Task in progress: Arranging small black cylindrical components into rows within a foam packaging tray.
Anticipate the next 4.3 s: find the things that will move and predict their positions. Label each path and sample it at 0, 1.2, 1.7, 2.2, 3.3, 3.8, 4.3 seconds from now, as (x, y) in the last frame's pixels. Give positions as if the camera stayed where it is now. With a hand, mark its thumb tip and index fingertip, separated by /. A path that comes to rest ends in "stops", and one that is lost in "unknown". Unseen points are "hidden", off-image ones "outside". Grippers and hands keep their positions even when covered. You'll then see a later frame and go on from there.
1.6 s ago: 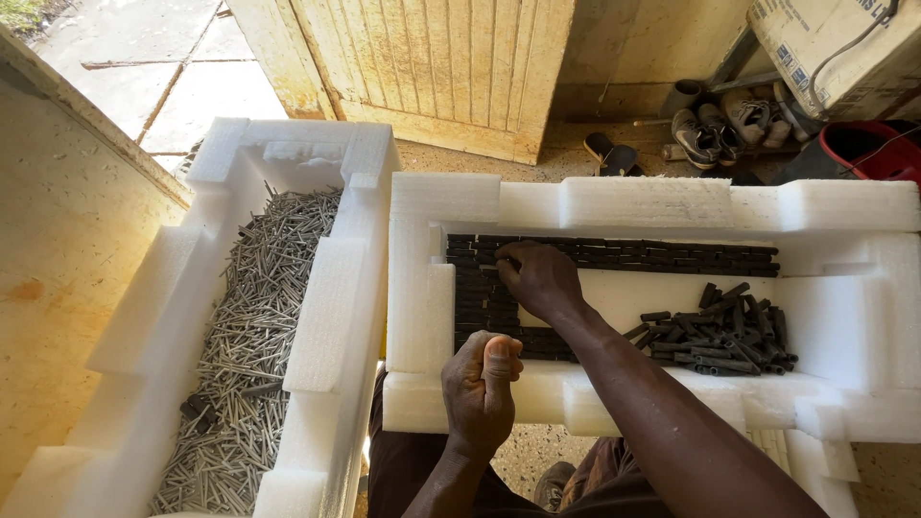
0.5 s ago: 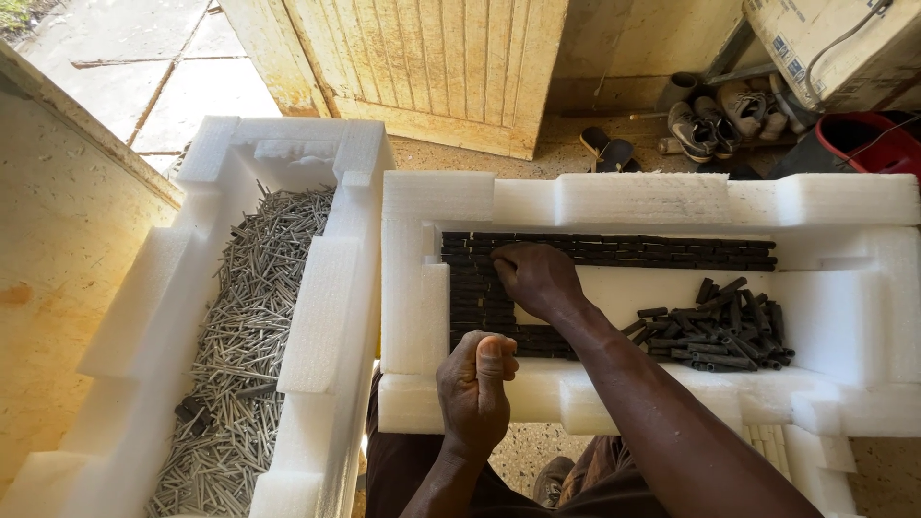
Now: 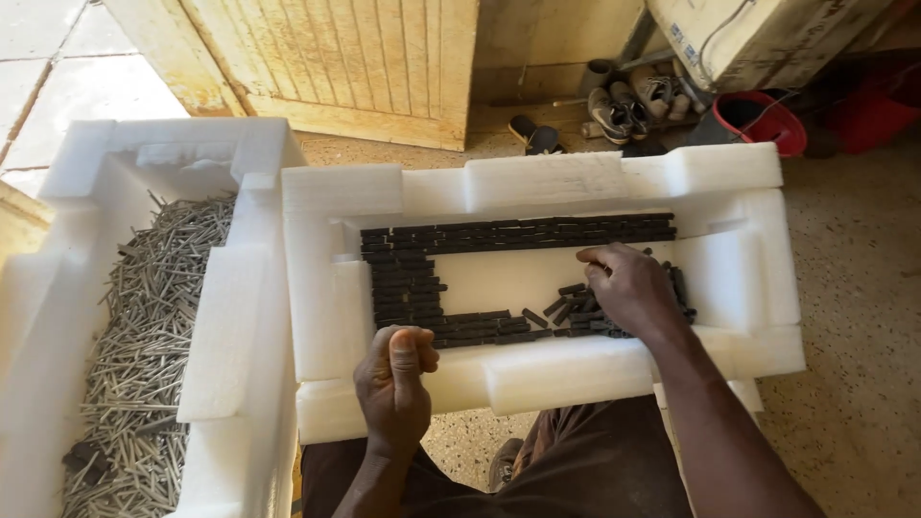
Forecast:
small black cylinder: hidden hidden hidden (531, 314) (494, 308) (486, 307) (486, 310)
right hand: (583, 270)/(576, 259) (465, 308)/(455, 304) (508, 285)/(492, 278) (535, 324)/(540, 310) (509, 293)/(503, 291) (493, 303)/(492, 300) (506, 295)/(501, 292)

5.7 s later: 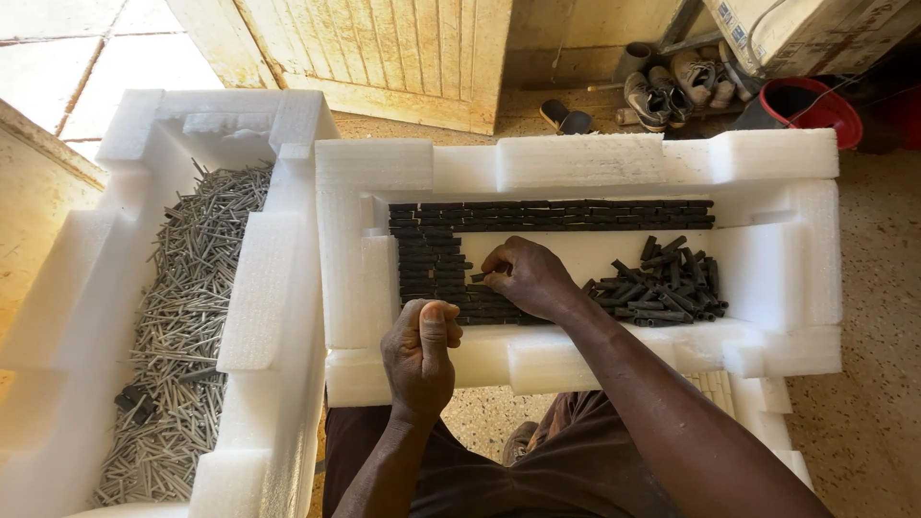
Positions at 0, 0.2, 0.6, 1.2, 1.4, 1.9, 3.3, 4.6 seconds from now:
small black cylinder: hidden hidden hidden hidden hidden hidden (604, 269) (468, 270)
right hand: (488, 276)/(483, 267) (487, 273)/(482, 268) (481, 274)/(477, 268) (586, 291)/(583, 279) (581, 302)/(580, 283) (592, 301)/(586, 297) (604, 267)/(604, 265) (479, 272)/(479, 273)

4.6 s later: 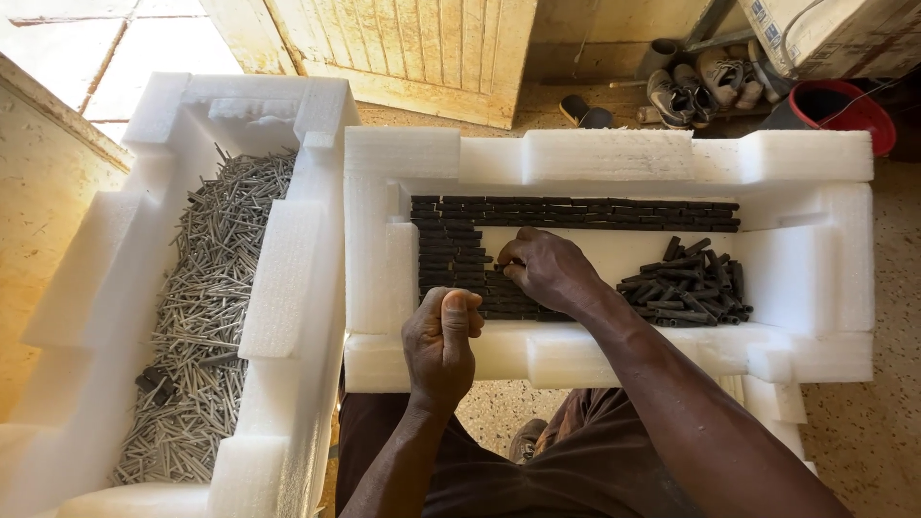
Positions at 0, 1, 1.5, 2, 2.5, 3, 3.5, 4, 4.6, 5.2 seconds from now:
small black cylinder: hidden hidden hidden hidden hidden hidden hidden hidden (523, 256) (504, 265)
right hand: (503, 267)/(503, 268) (626, 279)/(619, 270) (482, 349)/(472, 337) (356, 390)/(343, 380) (526, 266)/(521, 255) (512, 262)/(509, 258) (567, 252)/(556, 248) (647, 275)/(648, 270) (514, 253)/(508, 242) (496, 259)/(493, 253)

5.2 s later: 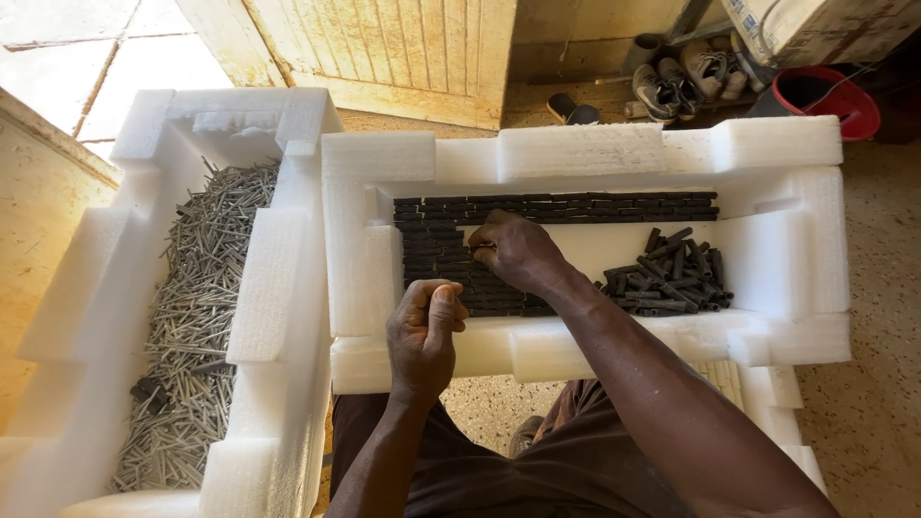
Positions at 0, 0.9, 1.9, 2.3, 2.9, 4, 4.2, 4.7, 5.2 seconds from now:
small black cylinder: (678, 236) (678, 236) (678, 236) (659, 229) (653, 239) (474, 234) (488, 234) stops
small black cylinder: hidden hidden hidden hidden hidden hidden hidden (619, 272) (596, 262)
right hand: (474, 248)/(471, 242) (587, 231)/(592, 232) (524, 229)/(510, 230) (656, 234)/(656, 221) (657, 236)/(661, 227) (484, 231)/(474, 227) (517, 223)/(502, 212) (626, 276)/(627, 267) (605, 261)/(605, 252)

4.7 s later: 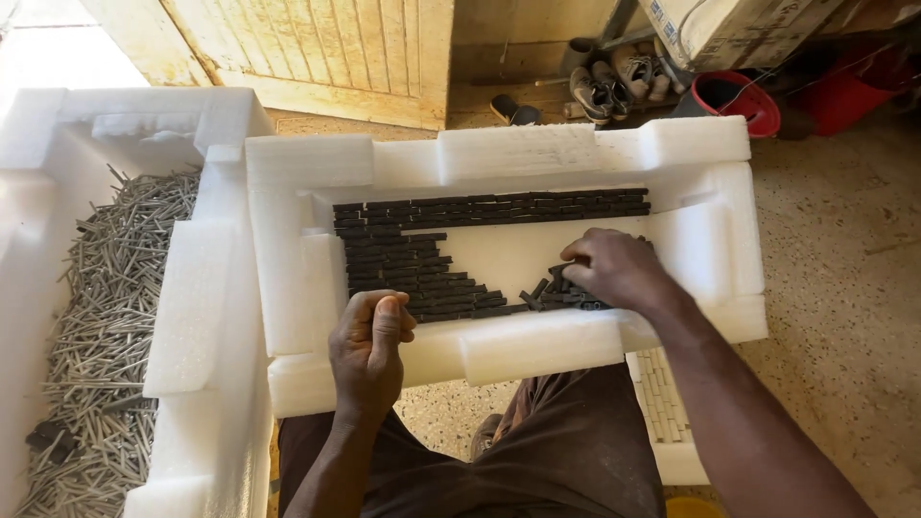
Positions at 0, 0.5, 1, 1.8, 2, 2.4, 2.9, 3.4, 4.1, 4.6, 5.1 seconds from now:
small black cylinder: (561, 268) (539, 259) (489, 251) (430, 229) hidden hidden hidden hidden hidden hidden hidden
left hand: (385, 298)/(407, 301) (389, 299)/(409, 304) (396, 307)/(413, 311) (395, 309)/(412, 311) (392, 305)/(413, 308) (392, 308)/(412, 310) (394, 310)/(411, 313) (406, 305)/(419, 312) (412, 315)/(423, 321) stops
right hand: (568, 271)/(569, 262) (547, 258)/(547, 249) (504, 251)/(499, 242) (432, 230)/(428, 222) (438, 227)/(426, 220) (433, 228)/(413, 221) (570, 295)/(562, 281) (600, 298)/(591, 275) (600, 290)/(586, 287) (583, 296)/(552, 285) (533, 281)/(509, 267)

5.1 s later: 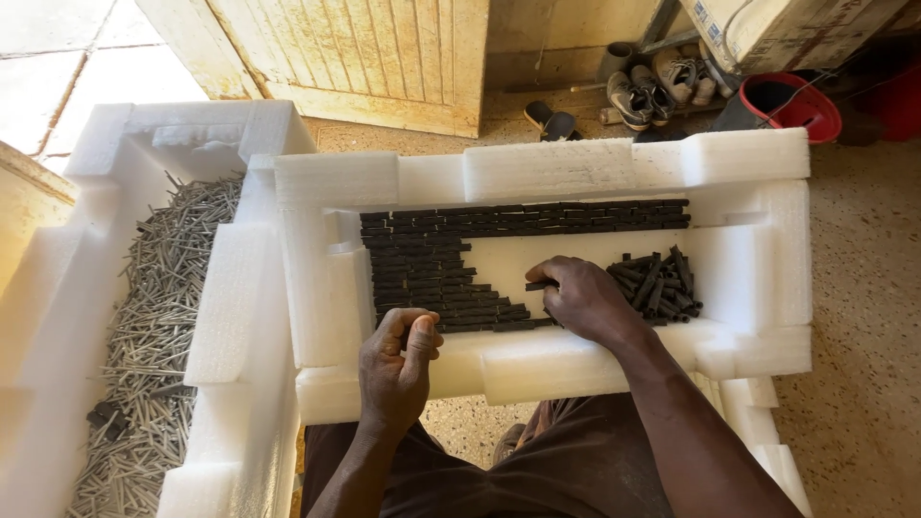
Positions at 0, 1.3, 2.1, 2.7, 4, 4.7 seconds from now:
small black cylinder: hidden (566, 300) (571, 302) (583, 308) hidden hidden
right hand: (551, 292)/(528, 277) (578, 309)/(554, 304) (580, 304)/(565, 300) (591, 318)/(577, 311) (615, 301)/(615, 290) (585, 295)/(585, 285)

